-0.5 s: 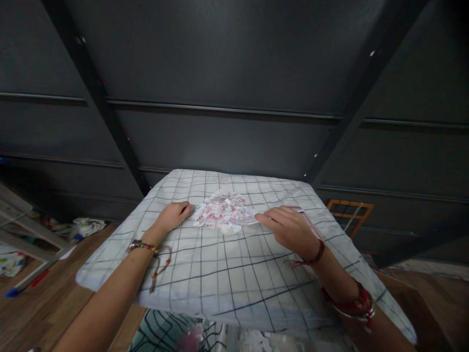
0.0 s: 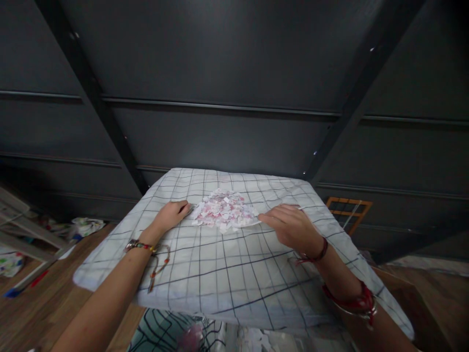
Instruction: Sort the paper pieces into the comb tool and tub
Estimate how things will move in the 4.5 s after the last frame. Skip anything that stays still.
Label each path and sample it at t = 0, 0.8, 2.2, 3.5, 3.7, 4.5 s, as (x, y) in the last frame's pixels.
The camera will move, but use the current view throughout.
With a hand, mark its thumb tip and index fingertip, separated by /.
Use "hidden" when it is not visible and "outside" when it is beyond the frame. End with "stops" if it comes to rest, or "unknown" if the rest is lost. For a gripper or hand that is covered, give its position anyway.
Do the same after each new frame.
white plastic comb tool: (256, 222) (260, 217) (261, 227) (244, 230) (246, 227) (255, 236)
small bunch of white paper pieces: (229, 229) (231, 229) (237, 231) (232, 234) (234, 237) (241, 241)
right hand: (279, 221)/(259, 221) (282, 217)/(266, 217) (276, 222)/(261, 222) (251, 229)/(240, 229) (255, 231)/(243, 231) (267, 231)/(255, 236)

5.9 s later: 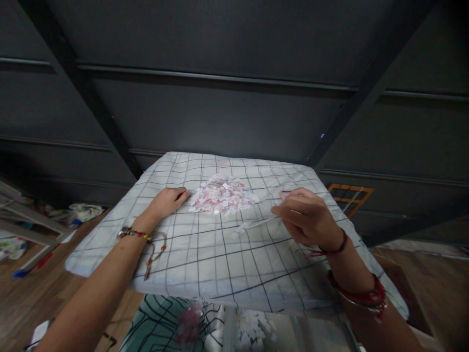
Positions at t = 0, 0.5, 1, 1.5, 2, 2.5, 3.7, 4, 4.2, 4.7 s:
white plastic comb tool: (265, 220) (267, 224) (264, 221) (263, 219) (268, 222) (267, 221) (272, 208) stops
small bunch of white paper pieces: (240, 230) (240, 232) (241, 232) (241, 229) (243, 231) (244, 229) hidden hidden hidden (253, 223)
left hand: (190, 193)/(185, 202) (190, 193)/(185, 202) (190, 193)/(185, 202) (190, 193)/(184, 202) (191, 193)/(184, 202) (190, 193)/(185, 202) (250, 232)/(241, 238) (248, 228)/(239, 232) (249, 232)/(238, 232) (247, 235)/(241, 237)
right hand: (285, 213)/(271, 218) (286, 218)/(273, 223) (280, 215)/(268, 218) (283, 214)/(269, 217) (285, 216)/(273, 220) (285, 218)/(271, 220) (289, 206)/(276, 205) stops

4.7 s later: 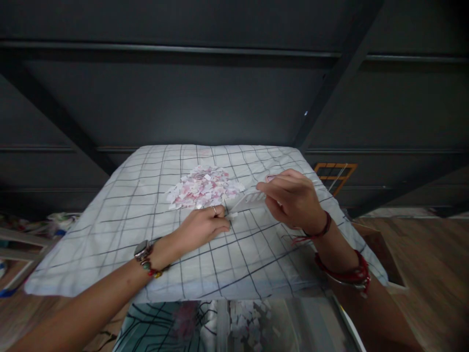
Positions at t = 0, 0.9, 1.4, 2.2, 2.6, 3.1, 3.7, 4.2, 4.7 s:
white plastic comb tool: (251, 199) (250, 199) (243, 200) (234, 222) (242, 222) (236, 235) (224, 250) (233, 256) (242, 267)
small bunch of white paper pieces: (232, 216) (232, 216) (232, 216) (217, 242) (213, 247) (210, 251) (205, 261) (210, 269) (217, 282)
left hand: (230, 228)/(226, 231) (233, 229)/(218, 229) (204, 193)/(198, 203) (201, 211)/(190, 219) (199, 214)/(186, 217) (189, 209)/(174, 213) (188, 202)/(175, 210) (163, 185)/(159, 181) (162, 184)/(159, 179)
right hand: (268, 193)/(256, 192) (267, 194)/(255, 193) (259, 194)/(246, 194) (248, 218)/(234, 222) (256, 217)/(240, 219) (254, 231)/(240, 223) (249, 245)/(233, 248) (257, 245)/(237, 253) (263, 253)/(247, 262)

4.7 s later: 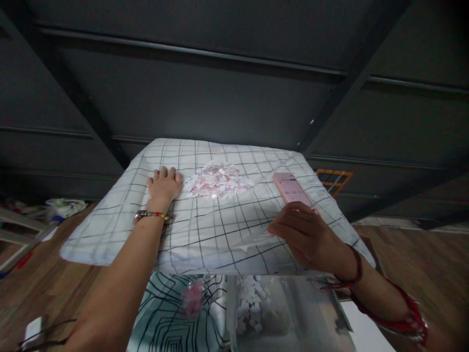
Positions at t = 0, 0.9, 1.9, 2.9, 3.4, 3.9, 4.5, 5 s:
white plastic comb tool: (262, 239) (278, 243) (235, 187) (245, 188) (248, 185) (245, 191) (246, 193) (247, 194)
right hand: (281, 228)/(267, 235) (301, 237)/(283, 238) (249, 183)/(235, 182) (260, 182)/(250, 184) (263, 179)/(251, 178) (261, 184)/(251, 186) (261, 187)/(251, 190) (262, 188)/(253, 190)

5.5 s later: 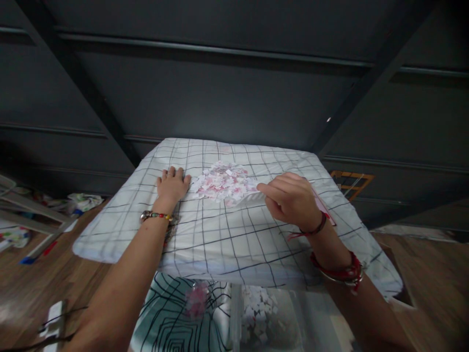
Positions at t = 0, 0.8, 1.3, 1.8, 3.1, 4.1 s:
white plastic comb tool: (252, 198) (254, 196) (259, 191) (257, 194) (258, 189) (262, 187)
right hand: (268, 193)/(258, 194) (270, 191)/(259, 191) (274, 187)/(264, 186) (274, 189)/(267, 191) (273, 185)/(264, 185) (277, 182)/(267, 183)

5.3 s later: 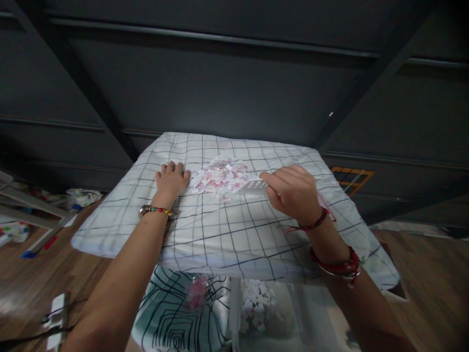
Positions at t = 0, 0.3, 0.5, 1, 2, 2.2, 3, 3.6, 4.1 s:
white plastic comb tool: (254, 186) (257, 189) (253, 186) (254, 188) (248, 196) (249, 194) (246, 195) (248, 194) (244, 189)
right hand: (270, 182)/(261, 184) (272, 184)/(262, 184) (269, 183)/(261, 185) (269, 183)/(260, 184) (263, 193)/(251, 193) (263, 192)/(251, 191) (260, 193)/(247, 192) (263, 189)/(253, 190) (258, 188)/(247, 187)

